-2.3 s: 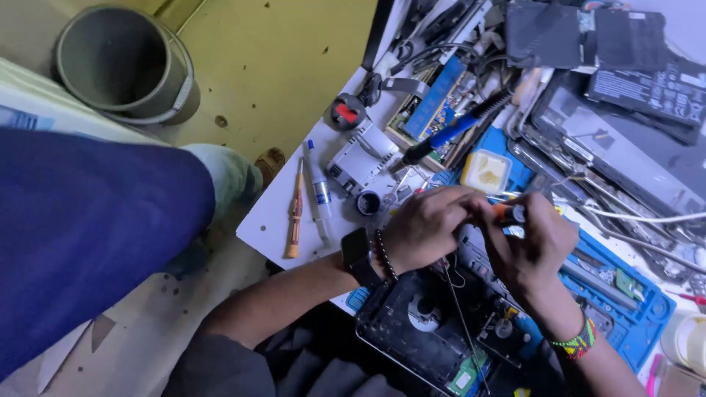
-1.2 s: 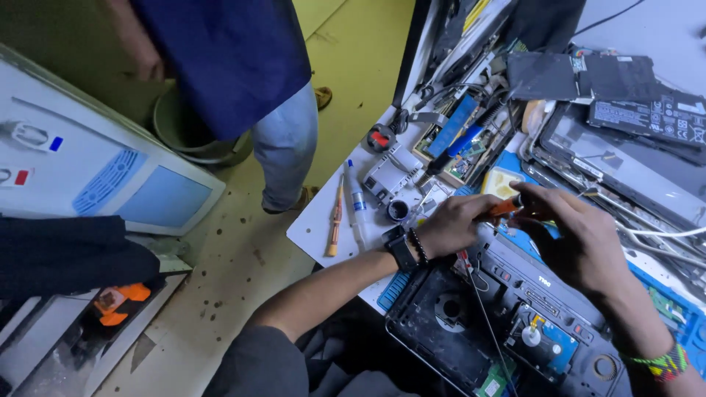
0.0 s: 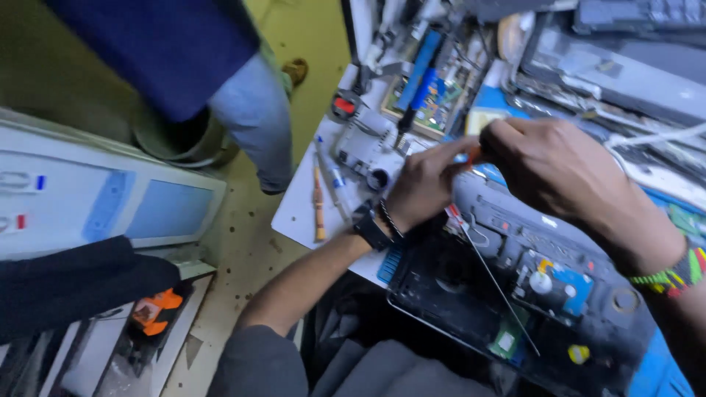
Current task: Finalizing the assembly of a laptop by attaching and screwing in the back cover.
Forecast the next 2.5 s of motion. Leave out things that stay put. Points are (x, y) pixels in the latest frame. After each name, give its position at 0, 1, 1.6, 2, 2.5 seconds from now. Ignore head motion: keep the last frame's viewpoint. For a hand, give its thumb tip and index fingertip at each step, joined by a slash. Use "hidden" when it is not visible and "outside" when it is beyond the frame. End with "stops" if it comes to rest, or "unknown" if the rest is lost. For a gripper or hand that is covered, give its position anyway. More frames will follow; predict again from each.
orange-handled screwdriver: (472, 158) (478, 146) (489, 145) (499, 145) (497, 163)
left hand: (467, 168)/(483, 145) (460, 161)/(481, 150) (475, 166)/(481, 158) (451, 172)/(487, 112) (423, 198)/(433, 168)
right hand: (500, 149)/(514, 155) (481, 162)/(497, 151) (455, 159)/(518, 160) (481, 154)/(518, 150) (496, 159)/(530, 160)

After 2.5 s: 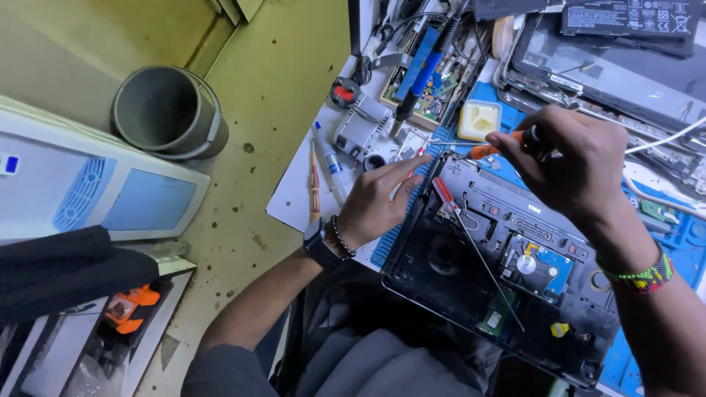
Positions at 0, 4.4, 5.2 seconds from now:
left hand: (419, 185)/(429, 154) (436, 307)/(462, 290) (447, 310)/(474, 277)

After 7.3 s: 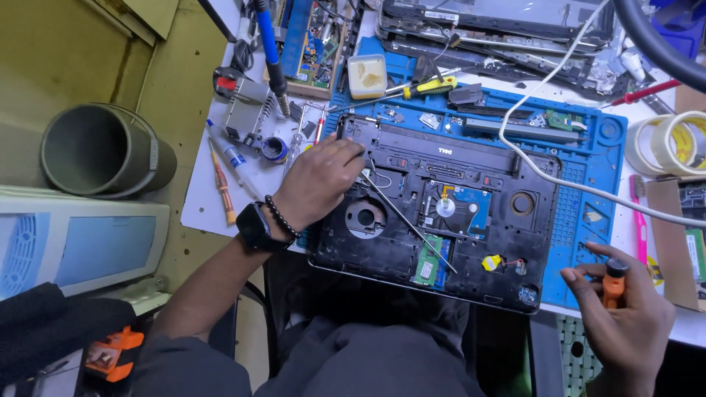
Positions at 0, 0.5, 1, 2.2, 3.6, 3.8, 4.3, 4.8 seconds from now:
orange-handled screwdriver: (612, 289) (609, 292) (638, 306) (603, 212) (563, 207) stops
long thin red-handled screwdriver: (397, 210) (451, 193) (385, 226) (355, 187) (374, 306) (379, 311) (611, 223) (587, 225)
left hand: (350, 168)/(364, 162) (333, 181)/(362, 174) (323, 269)/(332, 268) (293, 249)/(304, 244) (337, 301)/(345, 301) (344, 316)/(341, 303) (327, 291)/(332, 275) (332, 299)/(337, 284)
right hand: (568, 271)/(593, 246) (568, 272)/(591, 247) (648, 289)/(656, 240) (587, 228)/(607, 209) (453, 325)/(449, 308) (468, 334)/(463, 313) (642, 304)/(637, 298) (593, 287)/(593, 287)

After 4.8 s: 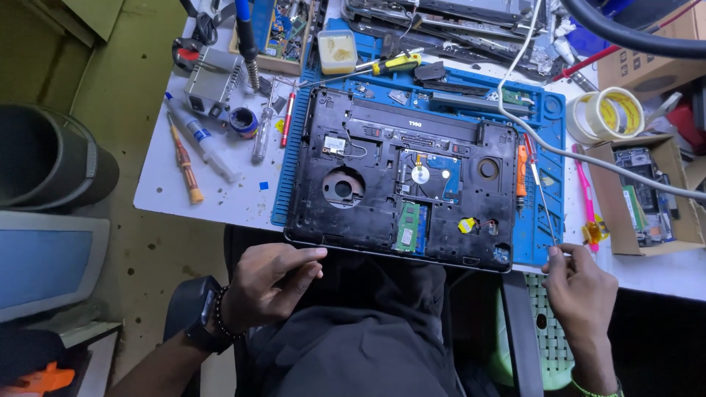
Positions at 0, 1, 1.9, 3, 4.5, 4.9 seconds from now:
long thin red-handled screwdriver: (542, 193) (526, 194) stops
left hand: (317, 271)/(322, 252) (317, 266)/(325, 249) (324, 239)/(314, 233) (294, 210)/(292, 167) (356, 252)/(352, 188) (357, 245)/(347, 187)
right hand: (553, 249)/(552, 250) (517, 261)/(524, 250) (435, 291)/(423, 253) unknown

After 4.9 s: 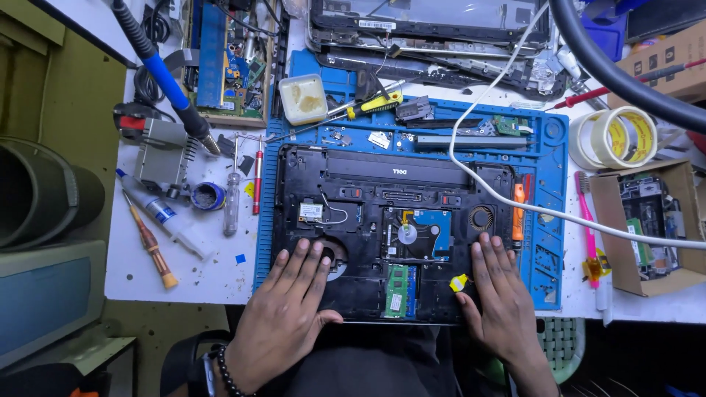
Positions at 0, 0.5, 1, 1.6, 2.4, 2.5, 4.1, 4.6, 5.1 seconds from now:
black laptop back cover: hidden hidden hidden hidden outside outside hidden (398, 260) (398, 249)
left hand: (345, 317)/(329, 256) (345, 319)/(336, 270) (349, 324)/(342, 275) (363, 333)/(358, 261) (326, 255)/(336, 245) (328, 256)/(336, 248) (370, 369)/(366, 312) (292, 292)/(280, 248) (292, 262)/(283, 224)
right hand: (459, 292)/(476, 246) (468, 287)/(482, 243) (468, 284)/(484, 242) (498, 291)/(517, 259) outside outside unknown

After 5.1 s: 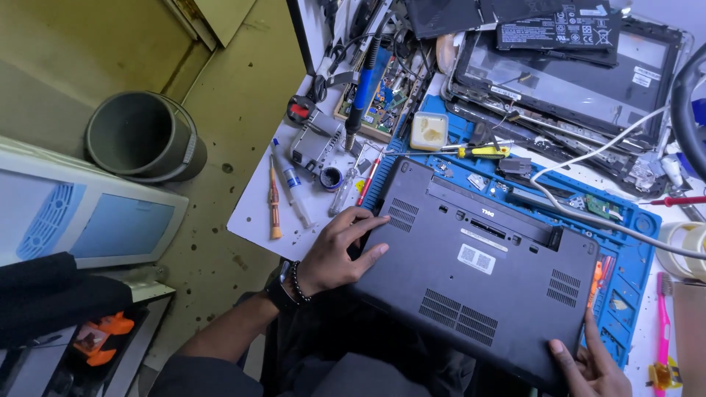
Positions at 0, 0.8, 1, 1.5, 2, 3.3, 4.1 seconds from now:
black laptop back cover: (472, 273) (466, 275) (460, 276) stops
left hand: (385, 249)/(389, 216) (397, 233)/(398, 208) (431, 234)/(426, 184) (446, 206)/(444, 166) (445, 208)/(445, 164) (449, 215)/(441, 168) (449, 215)/(450, 168)
right hand: (553, 344)/(594, 311) (551, 354)/(581, 312) (549, 349)/(577, 310) (551, 349)/(580, 311) (549, 336)/(577, 310) (545, 245)/(568, 225) (537, 245)/(560, 220)

